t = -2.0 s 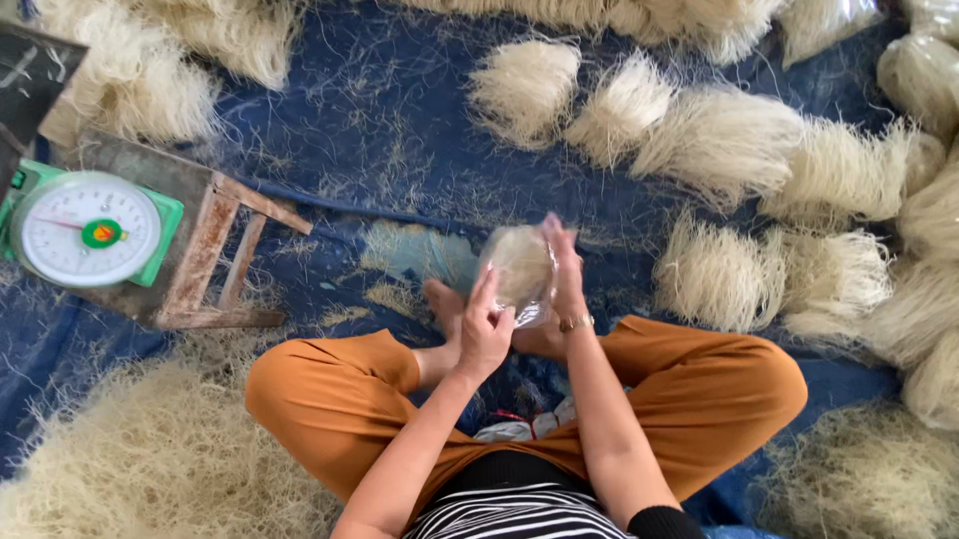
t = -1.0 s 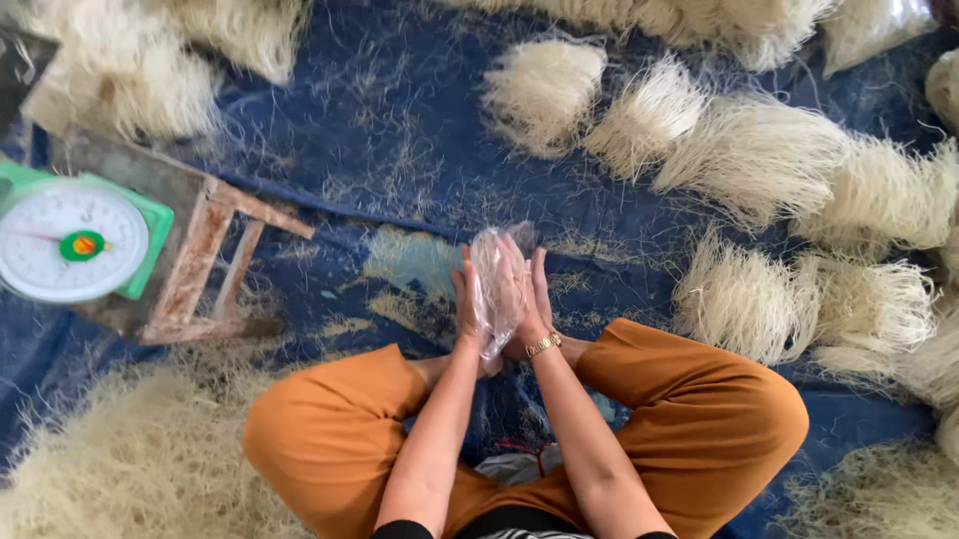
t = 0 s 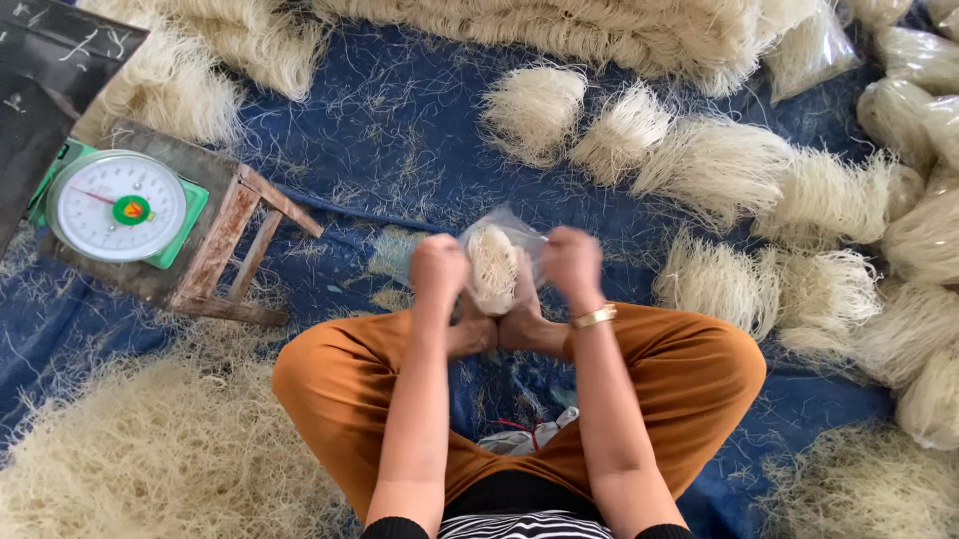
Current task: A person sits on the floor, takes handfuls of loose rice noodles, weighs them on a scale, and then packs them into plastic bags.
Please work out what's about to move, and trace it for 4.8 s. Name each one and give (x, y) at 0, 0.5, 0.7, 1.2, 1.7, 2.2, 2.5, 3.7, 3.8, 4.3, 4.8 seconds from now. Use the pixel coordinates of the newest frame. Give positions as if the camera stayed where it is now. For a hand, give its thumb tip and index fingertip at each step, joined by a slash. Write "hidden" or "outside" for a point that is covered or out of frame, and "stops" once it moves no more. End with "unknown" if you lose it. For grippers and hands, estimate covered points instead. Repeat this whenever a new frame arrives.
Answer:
clear plastic bag filled with noodles: (494, 266) (497, 261) (495, 264) (495, 257) (500, 252) (501, 239) (505, 238) (502, 242) (501, 242) (502, 244) (504, 253)
left hand: (459, 264)/(466, 264) (478, 289)/(454, 237) (498, 270)/(492, 249) (451, 237)/(471, 253) (460, 231)/(482, 248) (504, 233)/(499, 212) (493, 224)/(505, 228) (458, 212)/(483, 216) (459, 210)/(484, 218) (503, 201)/(505, 224) (501, 210)/(498, 225)
right hand: (529, 256)/(527, 252) (522, 292)/(532, 229) (502, 270)/(500, 253) (537, 231)/(530, 235) (517, 231)/(506, 227) (513, 217)/(498, 220) (521, 217)/(508, 210) (553, 219)/(537, 220) (521, 220)/(532, 218) (555, 207)/(535, 220) (550, 195)/(537, 206)

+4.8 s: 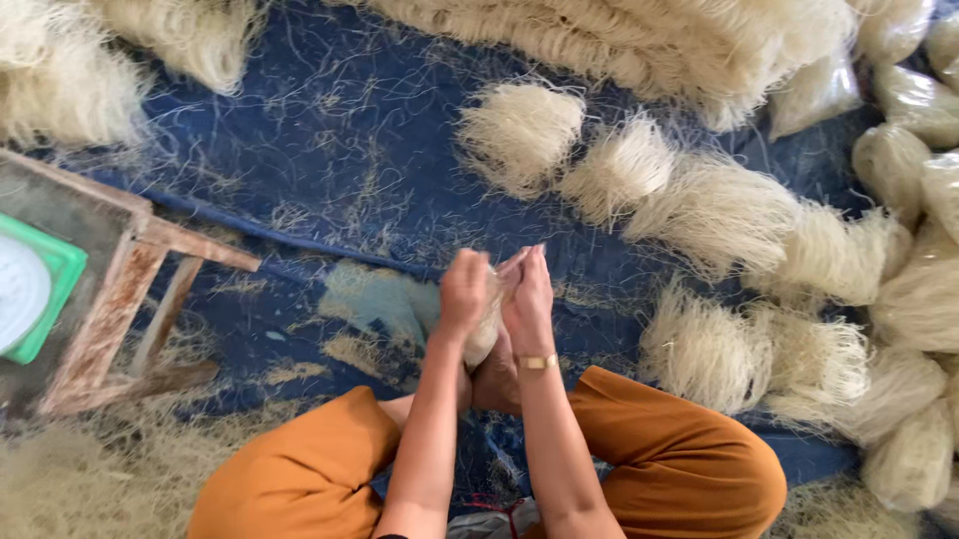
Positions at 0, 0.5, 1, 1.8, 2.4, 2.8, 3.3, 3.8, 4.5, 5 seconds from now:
clear plastic bag filled with noodles: (484, 317) (484, 321) (499, 313) (500, 301) (494, 295) (492, 298) (482, 306) (484, 310) (493, 298) (490, 291)
left hand: (482, 266)/(478, 283) (486, 246)/(496, 258) (540, 296)/(538, 254) (531, 260)/(539, 264) (521, 263)/(530, 278) (517, 250)/(517, 263) (498, 285)/(489, 261) (490, 278)/(496, 277) (504, 279)/(507, 280) (511, 312)/(521, 313)
right hand: (540, 251)/(523, 261) (493, 262)/(493, 245) (526, 262)/(518, 265) (515, 263)/(533, 302) (514, 252)/(500, 225) (525, 267)/(532, 279) (488, 294)/(493, 256) (495, 277)/(488, 276) (516, 265)/(505, 267) (525, 259)/(519, 263)

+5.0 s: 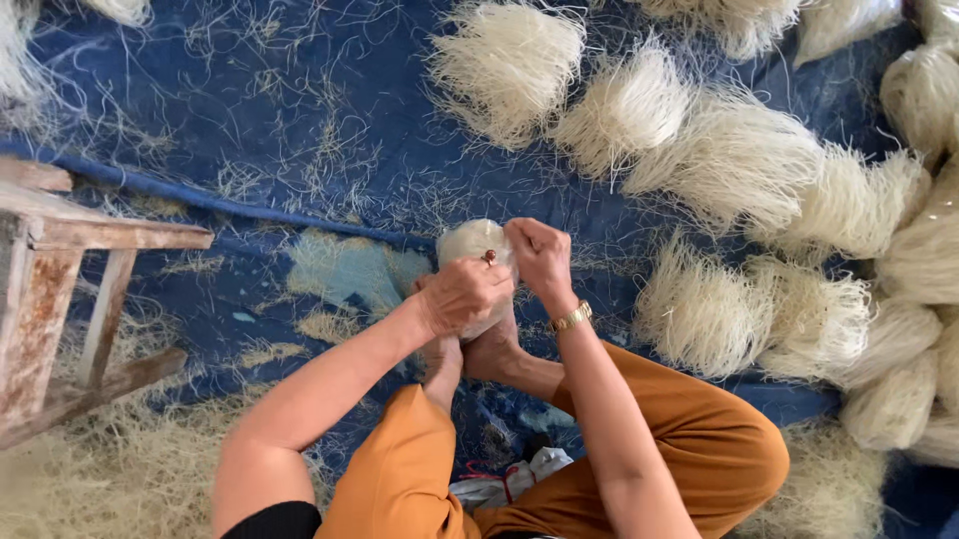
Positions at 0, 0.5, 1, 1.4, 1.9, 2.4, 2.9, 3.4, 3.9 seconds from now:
clear plastic bag filled with noodles: (475, 273) (501, 254) (475, 279) (480, 234) (474, 252) (485, 255) (478, 265) (487, 240) (484, 232)
left hand: (499, 295)/(510, 294) (461, 252)/(467, 260) (456, 287)/(461, 279) (454, 232)/(461, 248) (462, 258)/(468, 274) (467, 272)/(477, 276) (465, 269)/(473, 280) (492, 254)/(489, 245) (477, 233)/(476, 230)
right hand: (512, 235)/(505, 238) (503, 266)/(492, 279) (511, 263)/(509, 279) (528, 193)/(511, 193) (522, 209)/(504, 221) (521, 248)/(518, 255) (503, 259)/(496, 265) (496, 249)/(492, 250) (514, 248)/(506, 241)

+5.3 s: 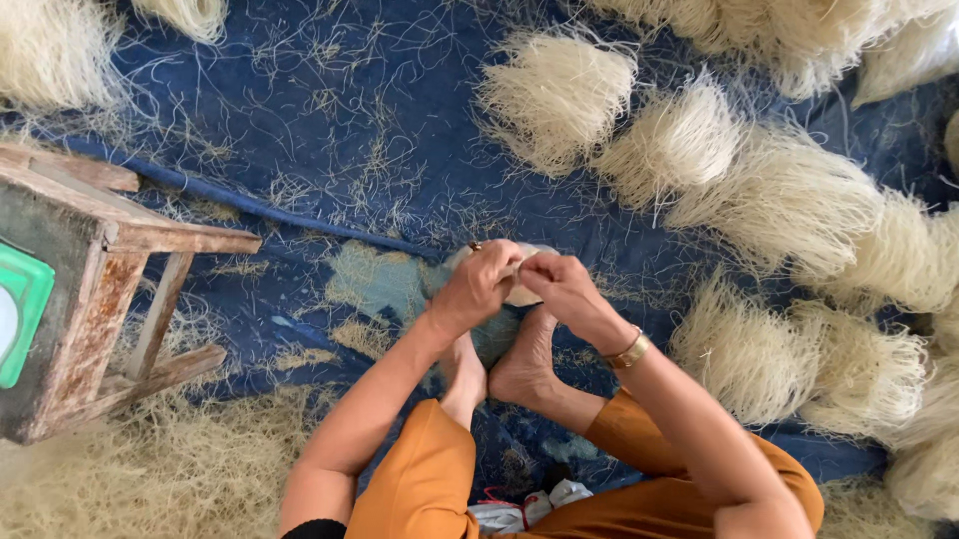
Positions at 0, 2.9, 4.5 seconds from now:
left hand: (520, 280)/(522, 264) (588, 338)/(559, 329) unknown
right hand: (523, 274)/(520, 278) (866, 390)/(838, 405) outside

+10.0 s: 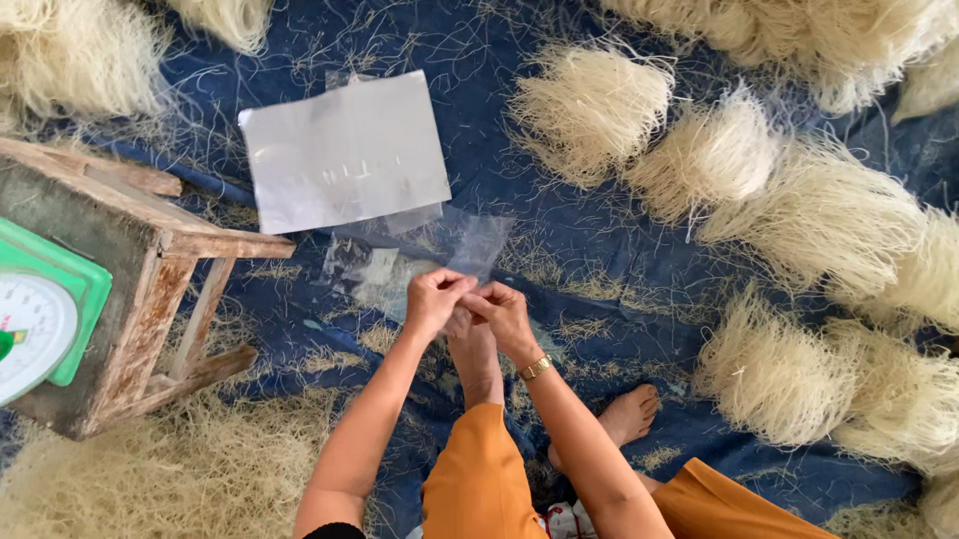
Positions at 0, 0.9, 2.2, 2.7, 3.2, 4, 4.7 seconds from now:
single empty clear plastic bag: (417, 262) (414, 264) (384, 273) (403, 263) stops
bundle of dry rice noodles: (593, 111) (593, 111) (593, 111) (593, 111) (573, 112) (555, 147) (572, 266)
left hand: (475, 288)/(472, 285) (473, 295)/(468, 296) (419, 326)/(434, 290) (501, 254)/(494, 241) (562, 126)/(527, 160) (551, 143)/(532, 147) (616, 326)/(566, 263)
right hand: (465, 303)/(474, 307) (456, 308)/(465, 311) (467, 297)/(476, 304) (554, 184)/(566, 181) (566, 99)/(604, 58) (586, 84)/(548, 79) (613, 281)/(604, 219)

